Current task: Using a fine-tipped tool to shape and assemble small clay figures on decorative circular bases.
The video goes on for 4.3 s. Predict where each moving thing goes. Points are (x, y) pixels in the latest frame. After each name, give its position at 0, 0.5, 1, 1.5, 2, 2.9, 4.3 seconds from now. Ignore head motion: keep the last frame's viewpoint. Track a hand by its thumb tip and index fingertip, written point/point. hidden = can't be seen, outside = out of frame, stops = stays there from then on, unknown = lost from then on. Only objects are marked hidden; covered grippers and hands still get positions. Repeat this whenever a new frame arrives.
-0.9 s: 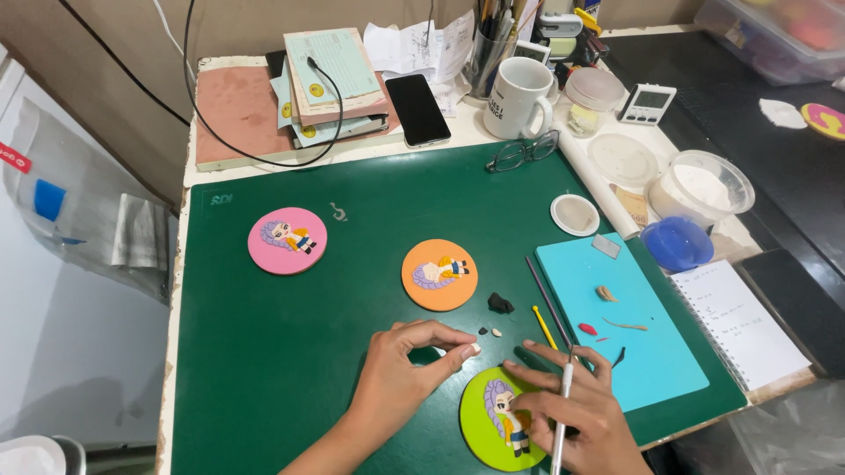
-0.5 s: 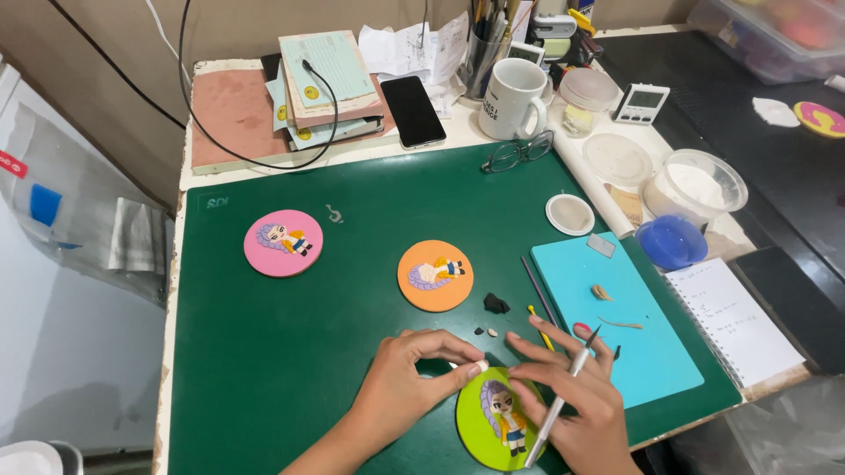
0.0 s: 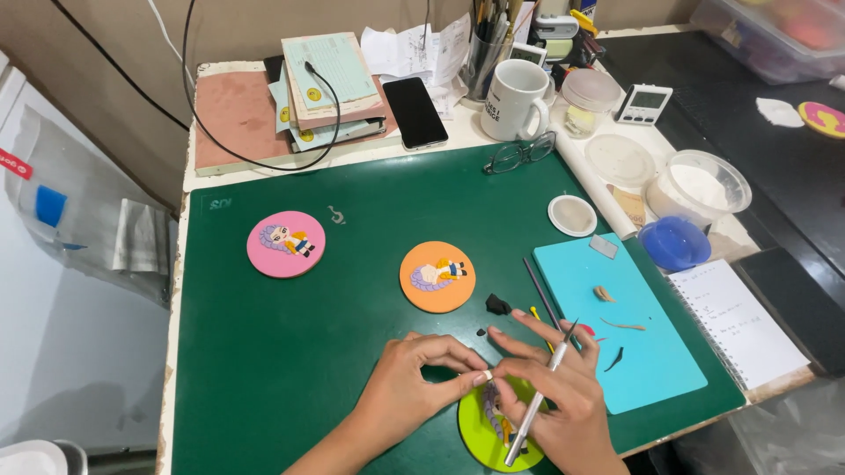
silver craft knife: (539, 396) (550, 392) (552, 398) (559, 407) (559, 407) (555, 417) (551, 419)
right hand: (495, 378)/(496, 379) (509, 377)/(513, 384) (510, 383)/(512, 386) (514, 389)/(514, 386) (512, 392)/(517, 389) (508, 404)/(510, 401) (502, 411)/(504, 404)

